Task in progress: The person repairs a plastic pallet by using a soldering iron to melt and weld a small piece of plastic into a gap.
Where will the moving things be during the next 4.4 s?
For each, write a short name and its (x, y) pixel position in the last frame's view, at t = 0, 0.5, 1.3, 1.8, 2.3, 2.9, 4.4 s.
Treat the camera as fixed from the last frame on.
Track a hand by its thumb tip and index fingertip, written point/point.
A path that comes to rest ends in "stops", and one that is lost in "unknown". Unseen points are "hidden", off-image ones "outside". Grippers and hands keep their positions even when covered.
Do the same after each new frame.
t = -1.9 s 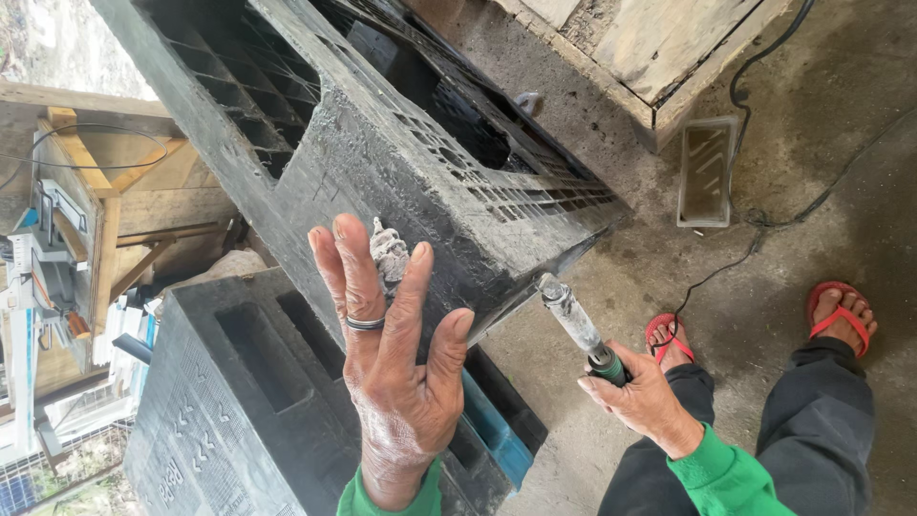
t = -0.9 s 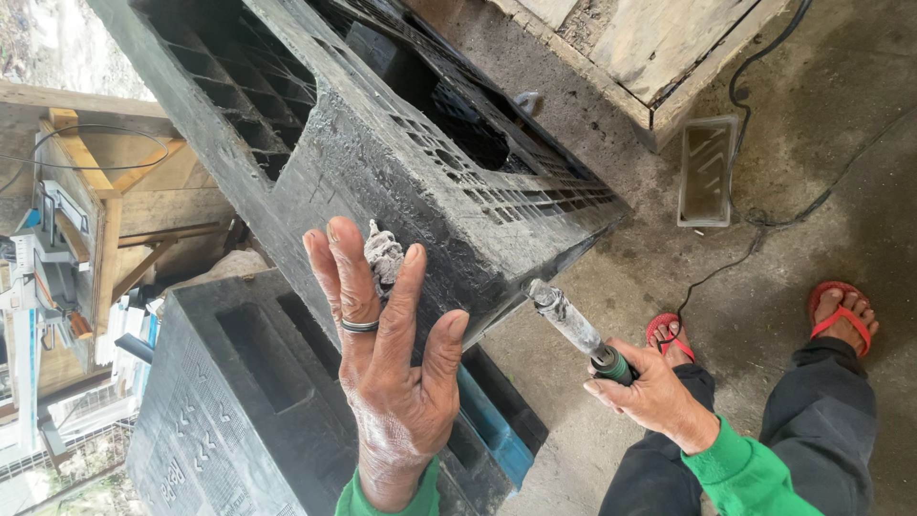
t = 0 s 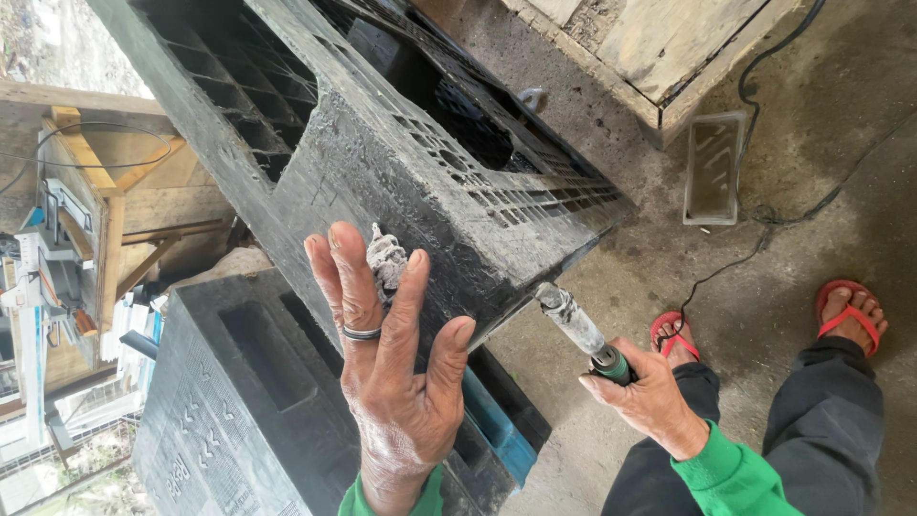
green-handled soldering iron: (592, 344) (588, 359) (594, 379) (611, 412) (625, 418) (582, 418) (545, 407)
small crumpled gray-white rag: (387, 259) (384, 263) (381, 276) (380, 284) (394, 308) (387, 267) (455, 243)
left hand: (470, 323)/(426, 257) (464, 321)/(426, 262) (456, 334)/(418, 272) (443, 326)/(408, 276) (436, 340)/(404, 295) (434, 321)/(420, 271) (460, 269)/(455, 222)
right hand: (584, 383)/(599, 376) (582, 400)/(591, 394) (588, 419)/(603, 412) (635, 479)/(625, 422) (647, 498)/(653, 435) (590, 484)/(592, 435) (549, 438)/(530, 424)

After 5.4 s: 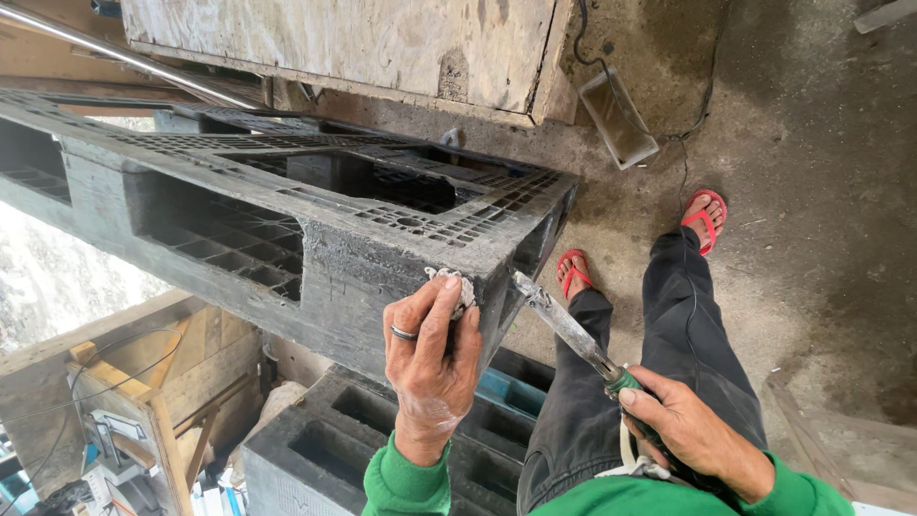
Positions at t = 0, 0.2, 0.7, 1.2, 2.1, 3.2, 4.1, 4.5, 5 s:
green-handled soldering iron: (608, 368) (608, 368) (612, 367) (622, 373) (611, 386) (600, 408) (592, 415) (587, 398) (591, 413)
small crumpled gray-white rag: (458, 288) (460, 287) (460, 289) (459, 288) (454, 286) (445, 287) (438, 283) stops
left hand: (472, 308)/(457, 278) (473, 307)/(458, 278) (473, 310)/(460, 283) (475, 311)/(458, 284) (472, 311)/(454, 283) (463, 311)/(443, 282) (457, 305)/(435, 278) stops
right hand: (624, 394)/(613, 400) (627, 393)/(617, 398) (630, 391)/(621, 401) (644, 394)/(625, 402) (657, 408)/(628, 447) (660, 432)/(631, 475) (651, 453)/(620, 485) (633, 427)/(602, 469) (643, 441)/(609, 485)

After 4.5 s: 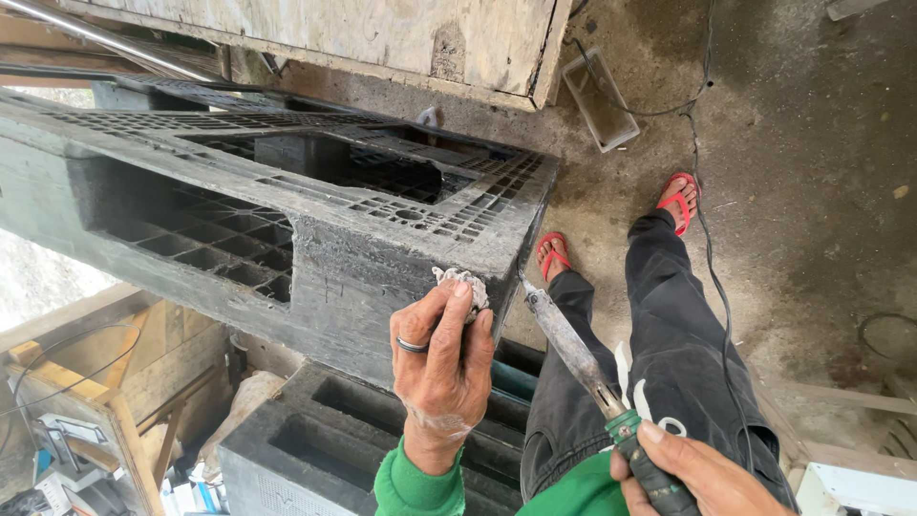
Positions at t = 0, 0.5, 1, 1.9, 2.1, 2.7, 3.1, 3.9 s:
green-handled soldering iron: (605, 396) (609, 410) (623, 417) (569, 403) (568, 408) (578, 391) stops
small crumpled gray-white rag: (467, 287) (462, 285) (454, 282) (485, 299) (486, 297) (485, 301) (482, 296) (473, 289)
left hand: (486, 311)/(464, 282) (483, 306)/(460, 280) (469, 301)/(443, 276) (492, 321)/(474, 294) (491, 321)/(476, 295) (493, 324)/(477, 296) (488, 319)/(473, 293) (481, 312)/(461, 282)
right hand: (653, 424)/(622, 466) (665, 438)/(631, 483) (676, 456)/(663, 487) (590, 444)/(566, 462) (590, 452)/(568, 460) (595, 424)/(575, 435) (599, 437)/(584, 457) (601, 438)/(583, 446)

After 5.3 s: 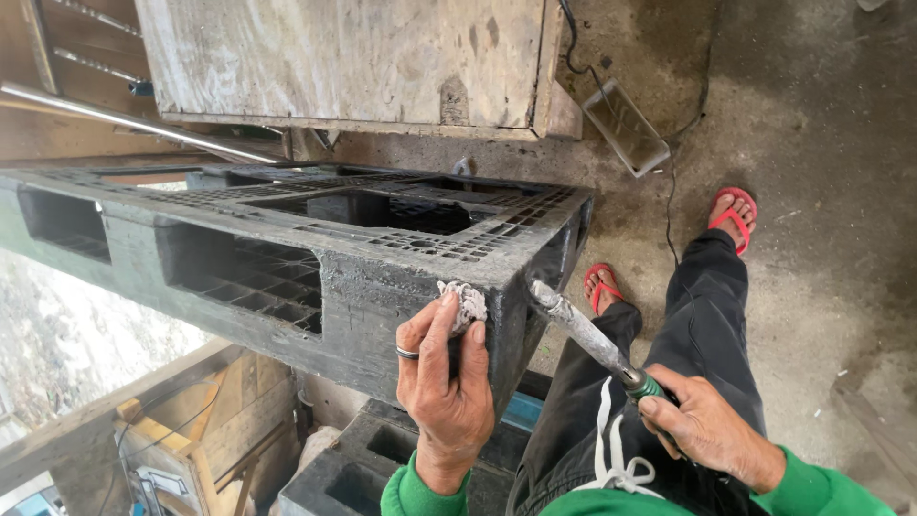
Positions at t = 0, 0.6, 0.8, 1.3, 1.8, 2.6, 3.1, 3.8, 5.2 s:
green-handled soldering iron: (623, 370) (626, 275) (631, 257) (662, 287) (636, 265) (645, 275) (723, 296) (741, 246) (814, 258)
small crumpled gray-white rag: (466, 302) (476, 300) (481, 303) (460, 315) (451, 314) (445, 318) (413, 318) (394, 328) (398, 318)
left hand: (479, 325)/(455, 296) (494, 327)/(468, 301) (500, 329)/(477, 308) (484, 329)/(453, 320) (479, 329)/(446, 319) (476, 331)/(440, 323) (439, 322)/(396, 313) (420, 330)/(369, 325) (420, 329)/(394, 324)
right hand: (641, 397)/(645, 412) (649, 300)/(639, 269) (646, 278)/(651, 255) (678, 315)/(677, 300) (644, 293)/(648, 278) (654, 307)/(653, 288) (782, 342)/(758, 277) (822, 301)/(787, 210) outside/(876, 222)

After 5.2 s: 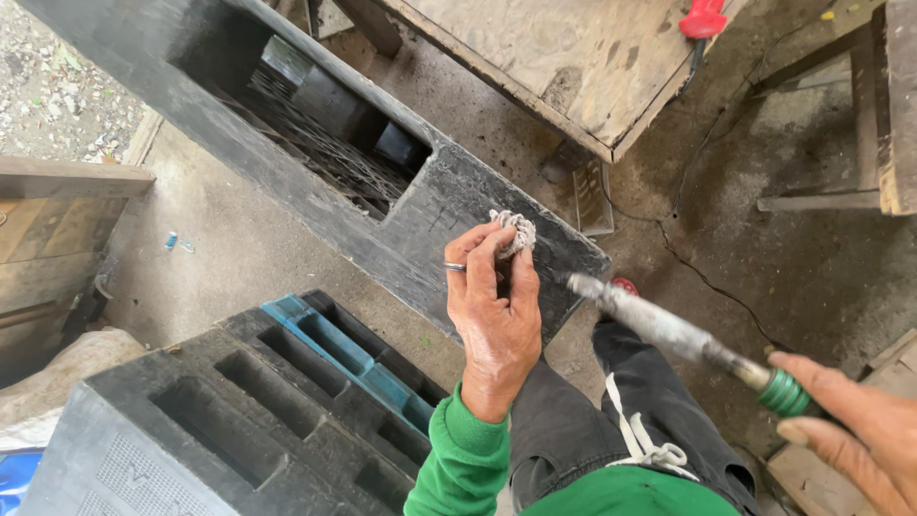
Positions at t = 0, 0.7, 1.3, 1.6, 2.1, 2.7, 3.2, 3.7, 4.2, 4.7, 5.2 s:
green-handled soldering iron: (734, 364) (738, 362) (735, 334) (732, 343) (728, 333) (710, 335) (753, 308) (762, 314) (767, 306) (796, 317) (802, 283)
small crumpled gray-white rag: (514, 231) (519, 233) (519, 235) (519, 233) (526, 240) (545, 234) (560, 237) (555, 225) (567, 226) (580, 227) (594, 229)
left hand: (525, 252)/(510, 233) (531, 251)/(518, 235) (530, 255)/(515, 237) (531, 253)/(517, 236) (540, 259)/(523, 241) (566, 250)/(553, 226) (569, 245)/(566, 237) (562, 237)/(562, 227) (624, 315)/(614, 294) (625, 301)/(608, 292) (587, 250)/(593, 241)
right hand: (779, 424)/(775, 358) (780, 421)/(773, 354) (775, 400)/(772, 336) (776, 407)/(772, 339) (781, 395)/(775, 335) (736, 381)/(727, 356) (776, 353)/(762, 324) (781, 355)/(767, 337) (784, 348)/(767, 325) (808, 355)/(794, 333) (815, 339)/(814, 295)

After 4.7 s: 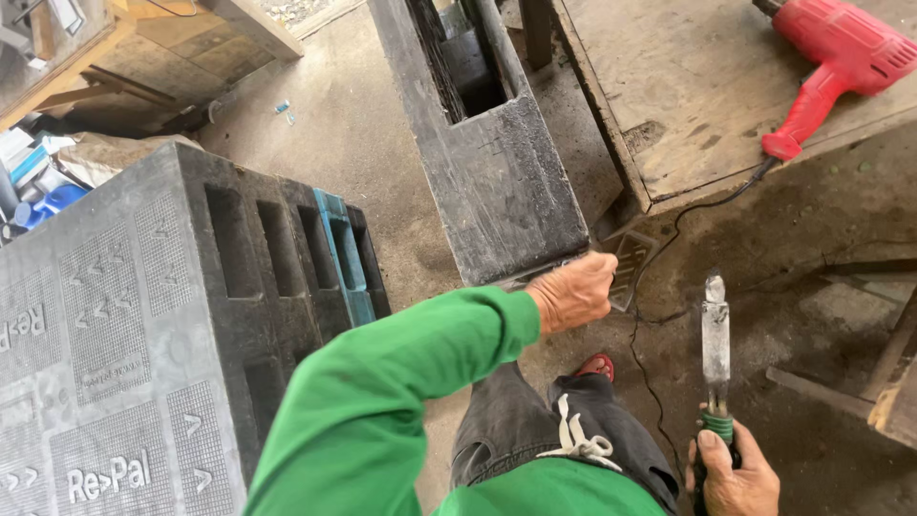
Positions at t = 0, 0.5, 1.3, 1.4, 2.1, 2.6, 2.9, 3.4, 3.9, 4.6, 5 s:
green-handled soldering iron: (716, 394) (734, 357) (809, 286) (788, 290) (735, 273) (751, 265) (738, 342) (727, 461) (711, 465) (732, 410) (842, 357)
small crumpled gray-white rag: (579, 184) (588, 185) (559, 175) (584, 200) (665, 220) (690, 201) (683, 220) (617, 377) (639, 366) (664, 382) (733, 379)
clear rectangular plastic container: (628, 268) (628, 268) (628, 268) (628, 268) (628, 268) (628, 268) (628, 268) (628, 268) (702, 349) (756, 374) outside
left hand: (585, 295)/(576, 280) (571, 193)/(580, 187) (548, 181)/(551, 163) (576, 196)/(580, 187) (672, 229)/(660, 204) (700, 209)/(693, 187) (687, 227)/(672, 205) (627, 375)/(618, 372) (630, 369)/(614, 361) (649, 396)/(638, 400) (707, 391)/(689, 381)
right hand: (705, 426)/(707, 408) (715, 404)/(739, 372) (765, 330)/(779, 320) (749, 327)/(757, 325) (725, 305)/(726, 311) (732, 301)/(729, 294) (715, 376)/(715, 365) (718, 500)/(713, 490) (724, 466)/(736, 468) (726, 426)/(729, 420) (845, 397)/(848, 384)

